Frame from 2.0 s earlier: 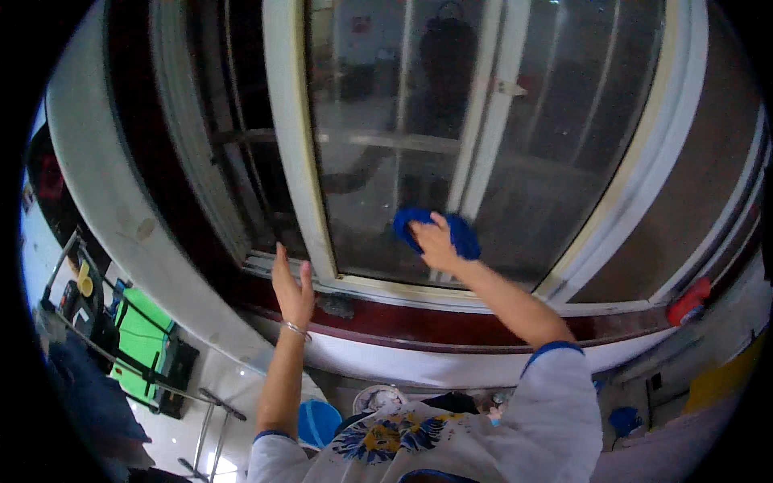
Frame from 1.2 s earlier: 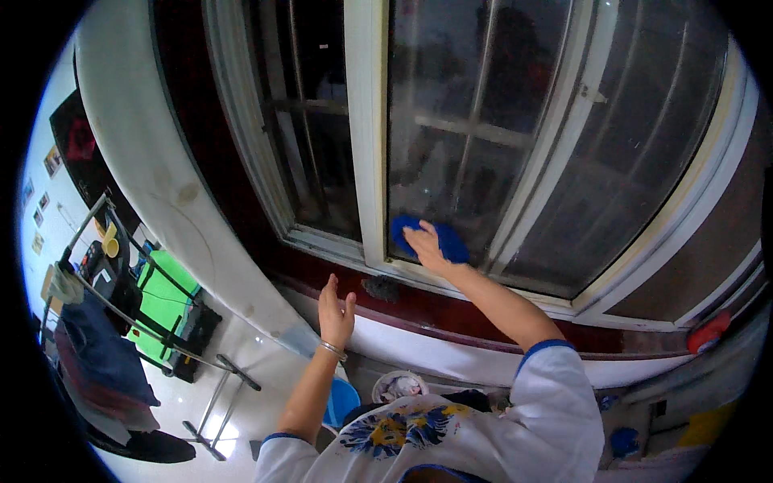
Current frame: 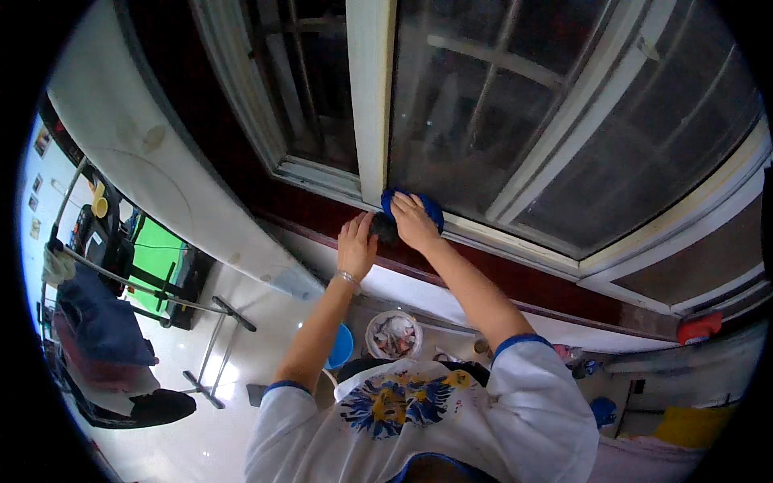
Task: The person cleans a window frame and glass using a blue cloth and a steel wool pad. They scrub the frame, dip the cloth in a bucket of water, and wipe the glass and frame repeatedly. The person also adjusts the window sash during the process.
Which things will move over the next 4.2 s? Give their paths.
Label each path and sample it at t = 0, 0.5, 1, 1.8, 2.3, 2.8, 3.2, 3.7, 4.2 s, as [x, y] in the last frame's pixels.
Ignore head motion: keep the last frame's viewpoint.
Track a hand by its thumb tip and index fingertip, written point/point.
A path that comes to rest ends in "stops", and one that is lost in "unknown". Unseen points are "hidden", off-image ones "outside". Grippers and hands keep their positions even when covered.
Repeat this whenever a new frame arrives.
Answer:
blue cloth: [413, 211] [421, 212] [430, 215] [432, 218] [417, 215] [429, 217] [444, 218] [452, 236] [507, 257]
steel wool pad: [382, 227] [360, 232] [355, 218] [365, 219] [365, 219] [365, 219] [365, 219] [360, 217] [355, 216]
left hand: [376, 240]/[370, 215] [350, 241]/[349, 225] [349, 235]/[344, 213] [359, 189]/[360, 169] [362, 188]/[358, 168] [363, 190]/[361, 169] [359, 194]/[356, 171] [363, 194]/[355, 168] [357, 228]/[352, 204]
right hand: [399, 219]/[392, 205] [401, 215]/[394, 204] [410, 216]/[404, 206] [410, 217]/[403, 207] [403, 215]/[398, 206] [407, 215]/[406, 206] [442, 230]/[444, 226] [422, 226]/[422, 217] [507, 262]/[504, 251]

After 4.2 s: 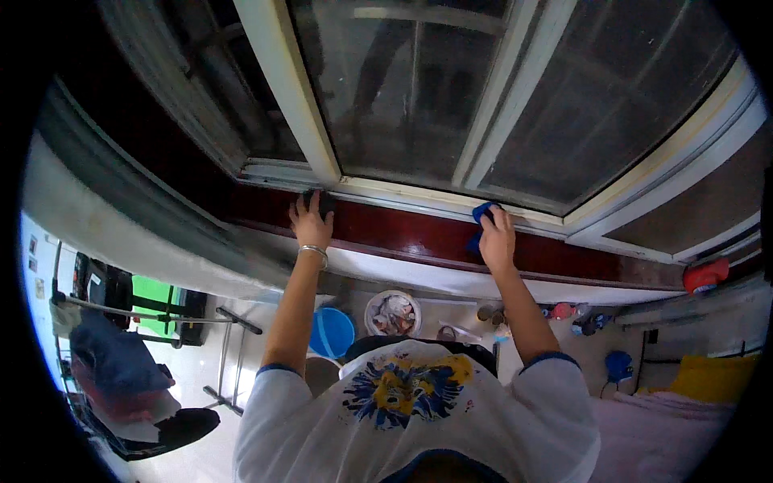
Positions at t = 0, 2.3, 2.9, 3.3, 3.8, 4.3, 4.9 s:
blue cloth: [483, 222] [477, 238] stops
steel wool pad: [316, 204] [359, 183] [362, 185] [358, 184] [356, 177] [369, 179] [355, 180]
left hand: [324, 215]/[314, 192] [341, 166]/[326, 153] stops
right hand: [484, 228]/[480, 216] [364, 193]/[365, 187] [366, 195]/[370, 190] [362, 197]/[363, 189] [357, 190]/[360, 185] [368, 191]/[371, 185] [362, 193]/[360, 183]

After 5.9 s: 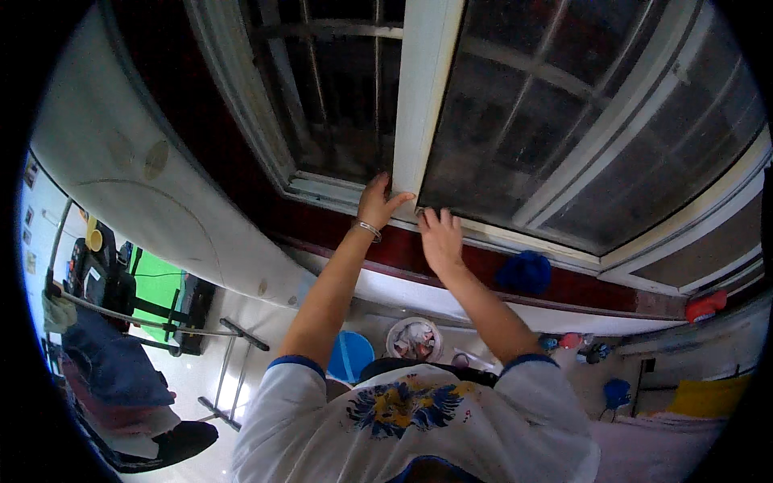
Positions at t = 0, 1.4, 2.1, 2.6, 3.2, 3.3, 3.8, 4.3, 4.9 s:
steel wool pad: [426, 214] hidden [530, 240] [564, 254] [547, 247] [544, 246] [531, 245] [544, 247] [594, 263]
left hand: [411, 196]/[389, 175] [404, 195]/[386, 178] [405, 193]/[388, 176] [402, 194]/[383, 176] [410, 196]/[376, 174] [403, 191]/[370, 174] [402, 188]/[367, 174] [401, 187]/[365, 172] [395, 191]/[361, 176]
right hand: [425, 227]/[424, 218] [470, 238]/[472, 229] [516, 247]/[516, 241] [550, 254]/[551, 249] [566, 258]/[567, 252] [545, 254]/[544, 247] [526, 252]/[527, 244] [541, 251]/[541, 246] [585, 266]/[586, 258]

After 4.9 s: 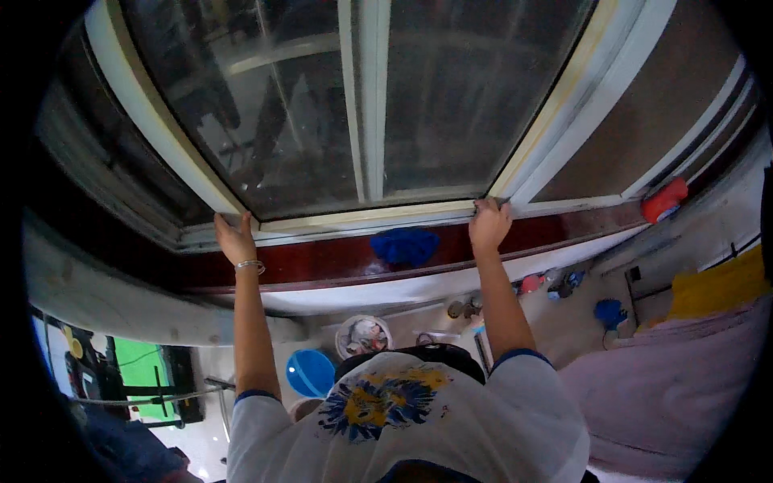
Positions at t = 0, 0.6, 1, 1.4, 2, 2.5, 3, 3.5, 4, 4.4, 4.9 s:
blue cloth: [405, 246] [405, 246] [405, 246] [405, 246] [405, 246] [383, 241] [270, 230] [298, 217] [293, 220] [247, 198] [318, 237]
steel wool pad: [484, 205] [468, 207] [454, 209] [488, 203] [324, 253] [328, 252] [264, 297] [256, 274] [250, 270] [231, 267] [230, 269]
left hand: [247, 212]/[217, 211] [252, 209]/[222, 207] [252, 209]/[222, 207] [249, 208]/[218, 207] [308, 266]/[289, 244] [339, 263]/[328, 242] [274, 298]/[254, 288] [266, 278]/[248, 267] [258, 273]/[240, 261] [243, 270]/[224, 257] [241, 277]/[214, 261]
right hand: [475, 213]/[474, 203] [433, 216]/[435, 208] [444, 215]/[444, 205] [477, 210]/[479, 203] [329, 266]/[326, 238] [390, 244]/[376, 234] [271, 238]/[264, 231] [306, 225]/[294, 218] [289, 228]/[281, 225] [240, 224]/[234, 217] [316, 250]/[309, 246]

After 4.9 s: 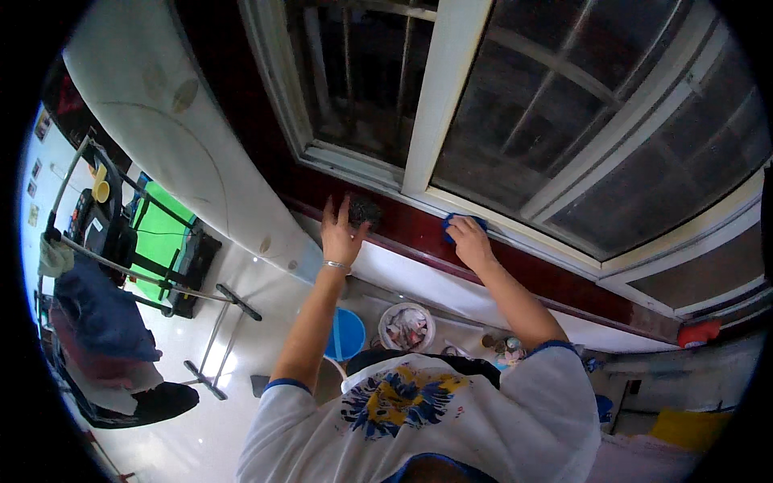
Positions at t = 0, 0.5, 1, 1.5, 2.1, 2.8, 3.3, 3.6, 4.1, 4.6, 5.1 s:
blue cloth: [463, 227] [397, 196] [493, 250] [496, 251] [495, 253] [424, 173] [417, 203] [452, 222] [452, 227] [390, 217] [360, 199]
steel wool pad: [362, 214] [362, 214] [366, 208] [404, 192] [414, 193] [353, 201] [354, 206] [354, 206] [354, 206] [353, 207] [315, 195]
left hand: [365, 225]/[347, 195] [360, 236]/[342, 208] [374, 223]/[371, 197] [416, 192]/[399, 178] [427, 191]/[416, 180] [366, 212]/[356, 187] [358, 228]/[340, 199] [361, 232]/[343, 205] [363, 240]/[351, 217] [353, 220]/[353, 195] [319, 203]/[304, 192]
right hand: [452, 237]/[447, 230] [403, 208]/[397, 196] [497, 258]/[489, 245] [494, 263]/[488, 246] [492, 264]/[488, 248] [433, 192]/[423, 174] [413, 219]/[404, 209] [453, 231]/[442, 219] [449, 237]/[439, 225] [390, 221]/[379, 206] [364, 212]/[357, 190]

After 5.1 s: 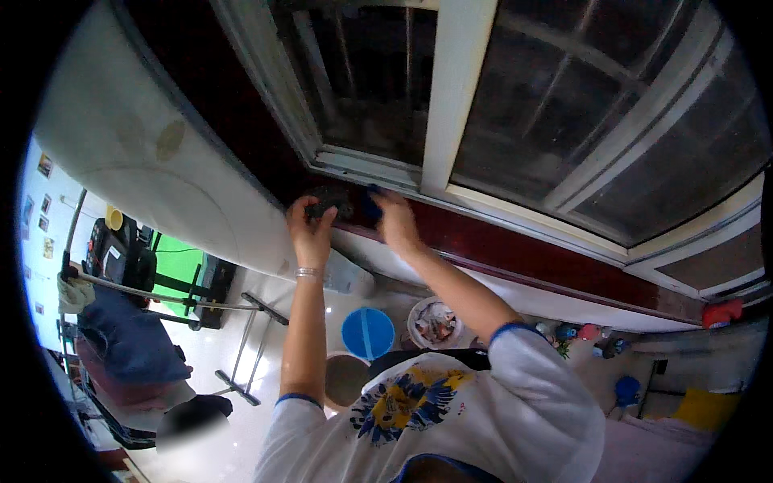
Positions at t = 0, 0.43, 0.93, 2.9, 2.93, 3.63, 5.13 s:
blue cloth: [376, 203] [420, 229] [434, 229] [503, 236] [492, 235] [529, 246] [607, 265]
steel wool pad: [329, 205] [347, 211] [380, 212] [420, 216] [412, 218] [381, 217] [475, 231]
left hand: [334, 213]/[317, 203] [351, 219]/[336, 206] [378, 219]/[368, 203] [424, 230]/[418, 206] [417, 232]/[410, 209] [386, 233]/[375, 211] [477, 247]/[475, 217]
right hand: [381, 215]/[372, 193] [429, 239]/[423, 222] [445, 245]/[437, 221] [497, 239]/[499, 226] [484, 235]/[486, 221] [525, 249]/[525, 234] [606, 280]/[614, 261]

